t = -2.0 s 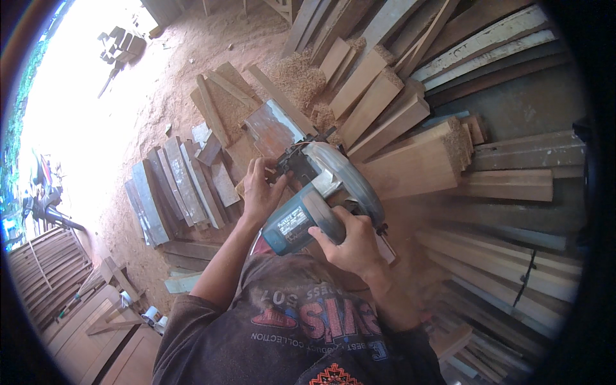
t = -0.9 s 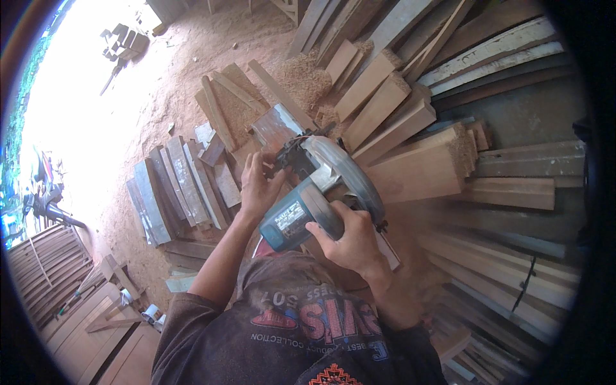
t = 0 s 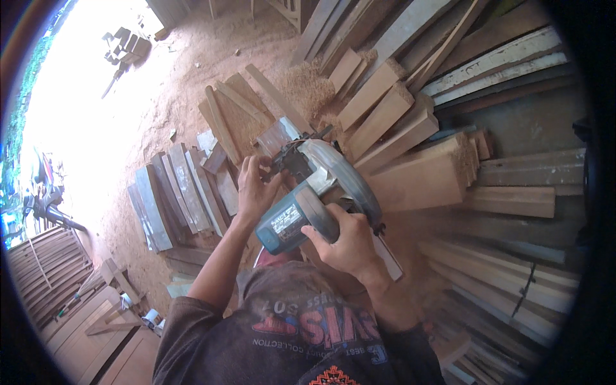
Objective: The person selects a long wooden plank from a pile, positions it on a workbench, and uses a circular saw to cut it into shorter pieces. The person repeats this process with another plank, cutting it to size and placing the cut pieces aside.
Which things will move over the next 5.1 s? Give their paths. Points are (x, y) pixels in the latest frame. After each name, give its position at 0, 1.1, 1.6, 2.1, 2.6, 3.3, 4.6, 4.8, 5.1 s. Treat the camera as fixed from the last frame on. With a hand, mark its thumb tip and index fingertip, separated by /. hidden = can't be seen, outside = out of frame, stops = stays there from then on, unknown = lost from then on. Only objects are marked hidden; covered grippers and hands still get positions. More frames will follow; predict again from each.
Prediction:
teal circular saw with wooden guide: (312, 193) (308, 191) (304, 190) (299, 179) (295, 173) (284, 161) (389, 280) (421, 303) (436, 332)
gray and brown plank with pale blue paint: (279, 136) (279, 136) (279, 136) (279, 136) (279, 136) (279, 136) (279, 136) (325, 179) (332, 187)
left hand: (284, 173)/(268, 161) (282, 171)/(258, 148) (275, 170)/(260, 150) (266, 165)/(251, 145) (257, 160)/(245, 139) (242, 147)/(235, 129) (290, 208)/(276, 178) (336, 250)/(347, 214) (335, 257)/(375, 220)
right hand: (307, 228)/(320, 221) (303, 227)/(316, 218) (295, 228)/(309, 214) (287, 225)/(301, 211) (281, 221)/(296, 206) (270, 204)/(284, 190) (383, 305)/(393, 289) (417, 323)/(426, 312) (430, 345)/(437, 340)

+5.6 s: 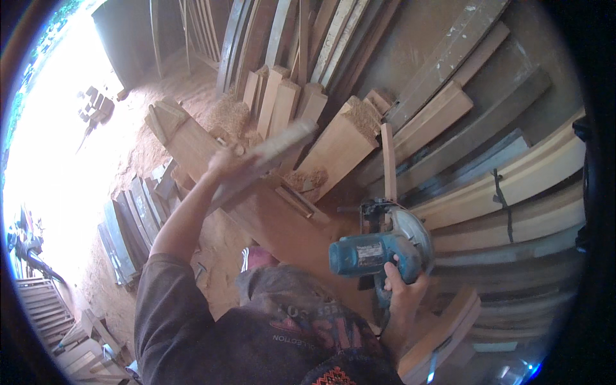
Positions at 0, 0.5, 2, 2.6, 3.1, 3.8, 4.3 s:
teal circular saw with wooden guide: (388, 247) (386, 243) (363, 247) (318, 246) (317, 244) (307, 241) (302, 235)
gray and brown plank with pale blue paint: (262, 162) (219, 168) (241, 164) (229, 165) stops
left hand: (259, 161)/(240, 148) (212, 196)/(210, 213) (266, 167)/(231, 157) (282, 233)/(246, 208) (285, 236)/(246, 208) (273, 230)/(237, 205) (268, 226)/(233, 200)
right hand: (390, 264)/(398, 258) (389, 259)/(395, 251) (362, 266)/(368, 255) (317, 272)/(323, 256) (318, 273)/(326, 266) (307, 267)/(315, 259) (300, 260)/(309, 252)

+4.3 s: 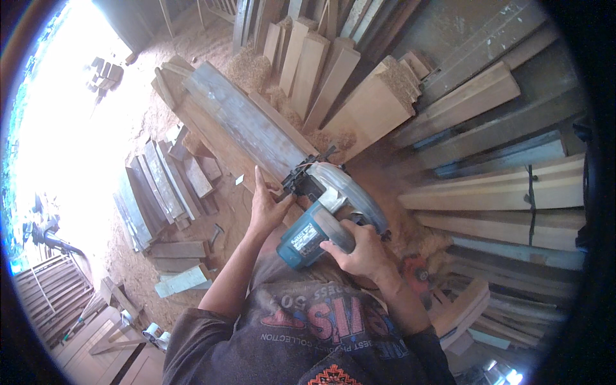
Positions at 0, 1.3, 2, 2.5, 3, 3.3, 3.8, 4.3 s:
teal circular saw with wooden guide: (327, 212) (295, 181) (277, 166) (267, 156) (257, 150) (251, 144) (229, 124) (219, 113)
left hand: (291, 197)/(254, 169) (262, 172)/(228, 142) (247, 159)/(215, 130) (241, 150)/(210, 123) (233, 145)/(202, 118) (228, 138)/(198, 112) (200, 118)/(200, 106) (192, 109)/(191, 98)
right hand: (325, 243)/(334, 235) (288, 210)/(299, 202) (266, 193)/(278, 185) (252, 182)/(267, 174) (239, 176)/(255, 168) (233, 170)/(247, 158) (195, 146)/(212, 134) (183, 134)/(200, 123)

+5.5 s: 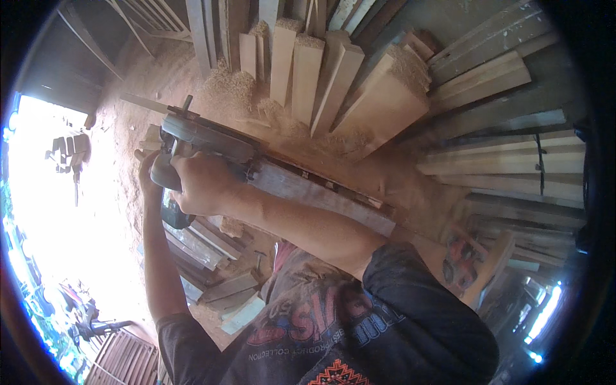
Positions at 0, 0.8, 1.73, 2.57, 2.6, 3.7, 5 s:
teal circular saw with wooden guide: (191, 154) (198, 150) (252, 191) (442, 222) (441, 225) (434, 249) (442, 251)
gray and brown plank with pale blue paint: (303, 193) (303, 193) (303, 193) (293, 186) (290, 188) (267, 218) (248, 232)
left hand: (161, 161)/(156, 151) (150, 147)/(171, 151) (241, 222)/(251, 220) (356, 198)/(344, 186) (353, 202)/(340, 191) (318, 271)/(269, 256) (278, 277)/(291, 257)
right hand: (178, 195)/(182, 174) (185, 194)/(177, 162) (258, 247)/(251, 223) (448, 233)/(452, 220) (449, 235)/(452, 222) (432, 260)/(437, 238) (420, 269)/(426, 251)

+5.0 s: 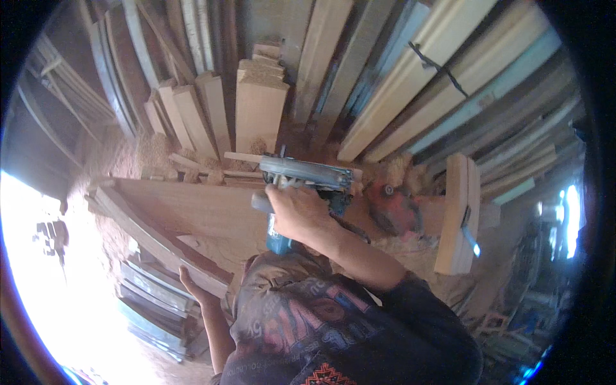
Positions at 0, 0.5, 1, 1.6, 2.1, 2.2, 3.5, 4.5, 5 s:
teal circular saw with wooden guide: (298, 191) (305, 207) (313, 200) (316, 205) (311, 208) (311, 209) (331, 209) (341, 210) (316, 217)
gray and brown plank with pale blue paint: (159, 241) (171, 241) (198, 277) (271, 322) (219, 328) (205, 330) (165, 306) stops
weathered gray plank with white patches: (136, 246) (136, 246) (136, 246) (136, 246) (136, 246) (136, 246) (129, 233) (131, 237) (109, 291)
left hand: (180, 268)/(194, 254) (191, 272)/(202, 266) (230, 321)/(224, 307) (263, 328)/(277, 328) (217, 338)/(224, 336) (203, 337)/(209, 337) (166, 257)/(157, 256) (168, 257)/(177, 259) (184, 337)/(194, 329)
right hand: (279, 215)/(277, 197) (301, 220)/(298, 197) (319, 204)/(318, 182) (324, 209)/(328, 193) (319, 211)/(324, 198) (318, 212)/(323, 198) (330, 213)/(335, 167) (351, 209)/(346, 163) (314, 223)/(331, 193)

